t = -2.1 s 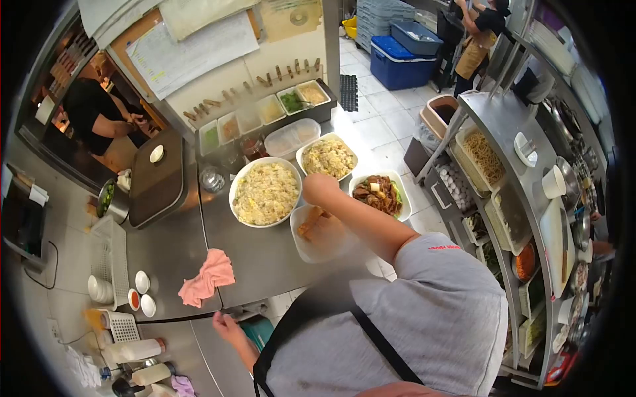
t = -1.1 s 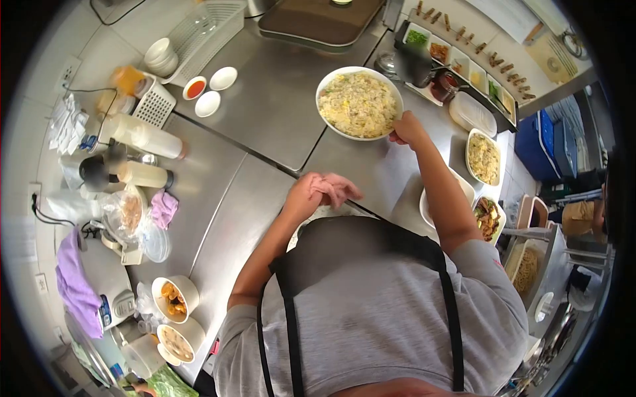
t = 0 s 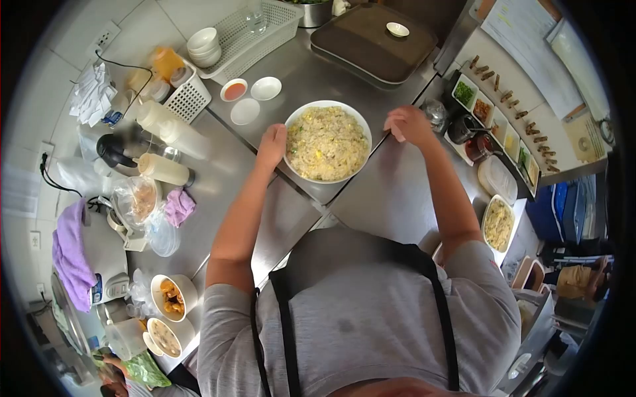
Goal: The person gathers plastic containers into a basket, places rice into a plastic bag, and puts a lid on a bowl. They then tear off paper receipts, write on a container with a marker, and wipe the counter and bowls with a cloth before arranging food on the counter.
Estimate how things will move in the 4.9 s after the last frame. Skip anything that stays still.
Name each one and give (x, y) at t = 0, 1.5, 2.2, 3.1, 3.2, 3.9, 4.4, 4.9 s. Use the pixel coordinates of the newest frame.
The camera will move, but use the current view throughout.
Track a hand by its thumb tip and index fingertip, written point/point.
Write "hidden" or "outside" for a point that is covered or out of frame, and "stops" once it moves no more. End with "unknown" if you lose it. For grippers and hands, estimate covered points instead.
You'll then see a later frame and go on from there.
large round white bowl of fried rice: (326, 142) (327, 148) (327, 148) (327, 148) (327, 148) (328, 149) (331, 154) (336, 157)
pink cloth: (396, 128) (250, 241) (207, 229) (213, 231) stops
white rice paddle: hidden hidden hidden (98, 240) (203, 186) (372, 132) (345, 132) (374, 146)
left hand: (282, 126)/(282, 127) (105, 309)/(114, 303) (106, 309)/(104, 307) (128, 307)/(126, 280) (205, 266)/(215, 234) (286, 133)/(288, 136) (291, 148)/(295, 154) (295, 157)/(299, 159)
right hand: (398, 115)/(394, 113) (243, 235)/(234, 223) (209, 242)/(201, 235) (190, 268)/(181, 249) (228, 248)/(213, 220) (391, 169)/(390, 146) (373, 162)/(365, 140) (397, 186)/(393, 161)

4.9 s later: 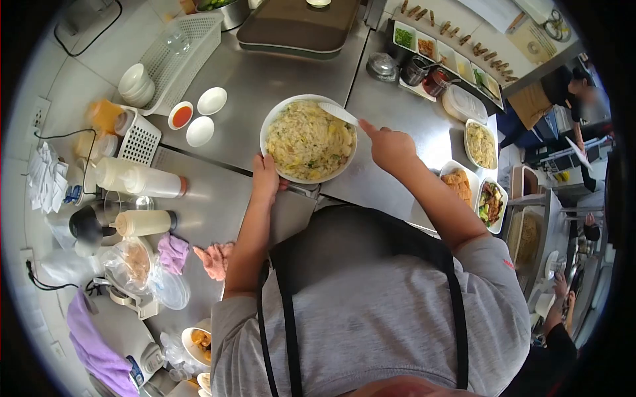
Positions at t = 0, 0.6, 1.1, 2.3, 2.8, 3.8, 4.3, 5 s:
pink cloth: (216, 259) (216, 259) (216, 259) (216, 259) (223, 262) (321, 177) (371, 109) (373, 110)
white rice paddle: (342, 114) (342, 128) (330, 131) (161, 203) outside hidden hidden hidden
left hand: (268, 155)/(271, 155) (314, 166)/(322, 166) (318, 169)/(320, 169) (221, 240)/(220, 232) outside outside unknown
right hand: (379, 144)/(366, 122) (366, 171)/(361, 143) (368, 169)/(355, 141) (226, 236)/(209, 207) (246, 267)/(229, 266) (346, 166)/(343, 149) (373, 104)/(370, 96) (387, 86)/(388, 91)

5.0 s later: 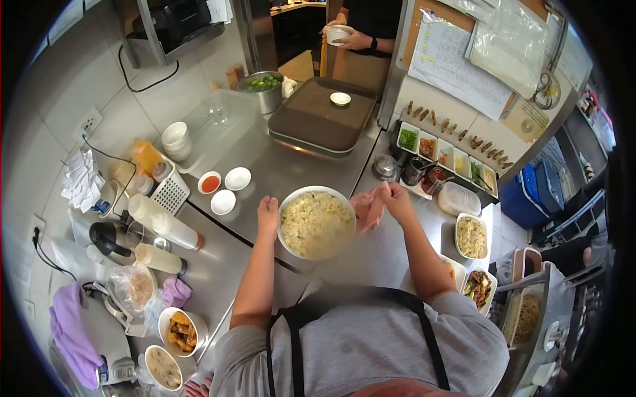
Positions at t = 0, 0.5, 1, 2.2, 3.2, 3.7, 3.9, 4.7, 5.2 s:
large round white bowl of fried rice: (316, 222) (314, 223) (318, 229) (315, 228) (314, 236) (315, 236) (316, 236) (313, 241) (314, 242)
pink cloth: (368, 209) (362, 182) (344, 177) (359, 214) (360, 212) (350, 203) (349, 199) (356, 194) (355, 197)
left hand: (273, 198)/(269, 197) (286, 200)/(287, 199) (288, 205)/(289, 205) (295, 194)/(297, 196) (282, 210)/(283, 213) (290, 204)/(290, 205) (287, 208)/(288, 209) (298, 206)/(300, 209) (297, 206)/(299, 209)
right hand: (381, 188)/(382, 193) (322, 181)/(325, 184) (314, 187)/(304, 190) (325, 190)/(327, 187) (341, 184)/(342, 182) (328, 199)/(329, 198) (338, 202)/(339, 202) (330, 199)/(332, 197) (335, 206)/(337, 204)

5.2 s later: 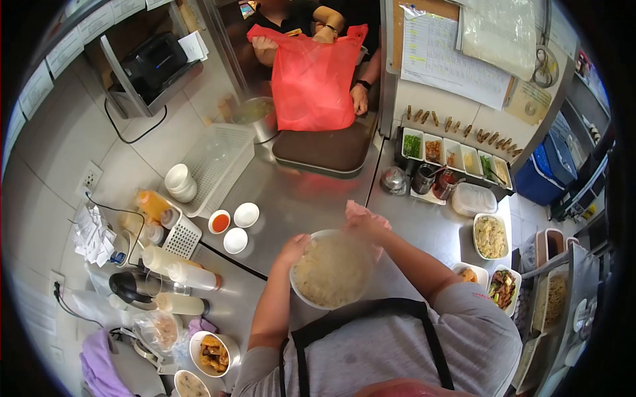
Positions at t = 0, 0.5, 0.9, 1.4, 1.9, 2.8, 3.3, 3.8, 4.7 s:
large round white bowl of fried rice: (331, 269) (330, 269) (333, 269) (335, 267) (335, 265) (333, 261) (326, 266) (332, 252) (304, 232)
pink cloth: (366, 218) (366, 219) (365, 230) (346, 211) (373, 235) (383, 241) (377, 235) (377, 228) (376, 215)
left hand: (308, 236)/(312, 239) (310, 235)/(313, 237) (307, 236)/(310, 238) (305, 237)/(308, 240) (303, 240)/(307, 242) (299, 243)/(303, 244) (297, 278)/(303, 279) (308, 283)/(313, 273) (295, 266)/(298, 264)
right hand: (346, 234)/(348, 230) (345, 233)/(347, 231) (354, 223)/(354, 223) (314, 229)/(317, 226) (375, 233)/(378, 232) (350, 225)/(351, 222) (373, 240)/(369, 230) (341, 234)/(328, 236) (370, 222)/(371, 210)

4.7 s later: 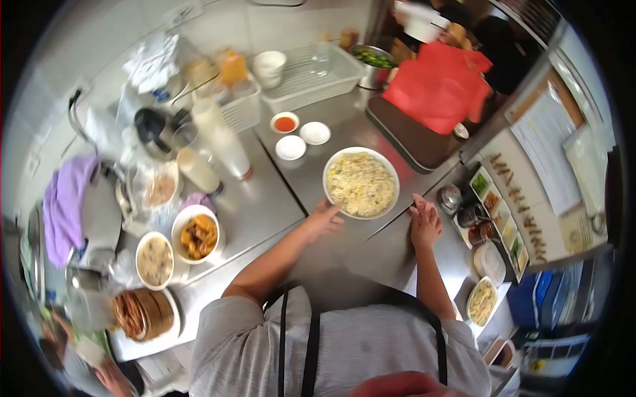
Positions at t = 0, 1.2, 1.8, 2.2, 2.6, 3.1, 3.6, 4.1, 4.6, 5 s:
pink cloth: (423, 213) (298, 237) (404, 241) (349, 287) (310, 285) (343, 271) (325, 238) (324, 227) (304, 251) (316, 248)
left hand: (338, 206)/(337, 206) (299, 308)/(312, 307) (292, 295)/(308, 289) (291, 292)/(312, 287) (307, 290)/(317, 289) (338, 283)/(343, 238) (294, 210)/(300, 209) (268, 206)/(270, 202) (266, 250)/(257, 242) (299, 249)/(293, 242)
right hand: (416, 215)/(422, 206) (291, 252)/(291, 242) (409, 240)/(409, 229) (350, 293)/(347, 290) (310, 282)/(310, 277) (345, 266)/(339, 261) (366, 247)/(362, 238) (373, 230)/(372, 224) (324, 274)/(320, 268) (334, 255)/(330, 247)

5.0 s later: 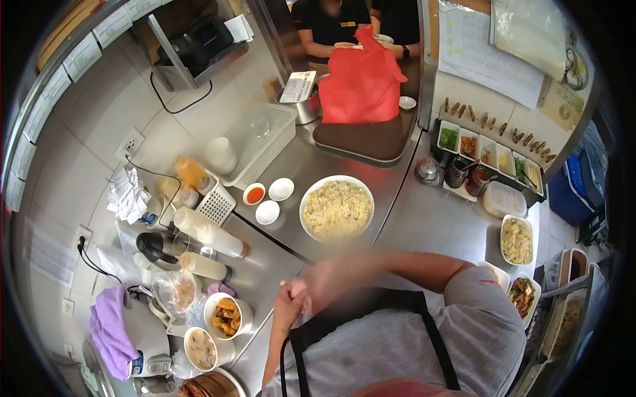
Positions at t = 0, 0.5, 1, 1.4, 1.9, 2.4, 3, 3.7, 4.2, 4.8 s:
pink cloth: (318, 285) (315, 274) (313, 276) (314, 277) (315, 277) (286, 280) (277, 273) (262, 271) (265, 278) (265, 278)
left hand: (303, 292)/(298, 289) (330, 283)/(327, 267) (329, 279)/(326, 267) (329, 278)/(326, 265) (304, 286)/(289, 281) (281, 280)/(269, 273) (295, 277)/(284, 262) (279, 274)/(267, 261) (290, 310)/(266, 300) (294, 342)/(293, 325)
right hand: (336, 284)/(330, 278) (358, 67)/(360, 54) (364, 85)/(362, 76) (371, 103)/(368, 95) (397, 144)/(398, 139) (396, 198)/(396, 192) (395, 200)/(395, 193) (394, 199)/(395, 194) (394, 198)/(392, 192) (391, 176)/(394, 168)

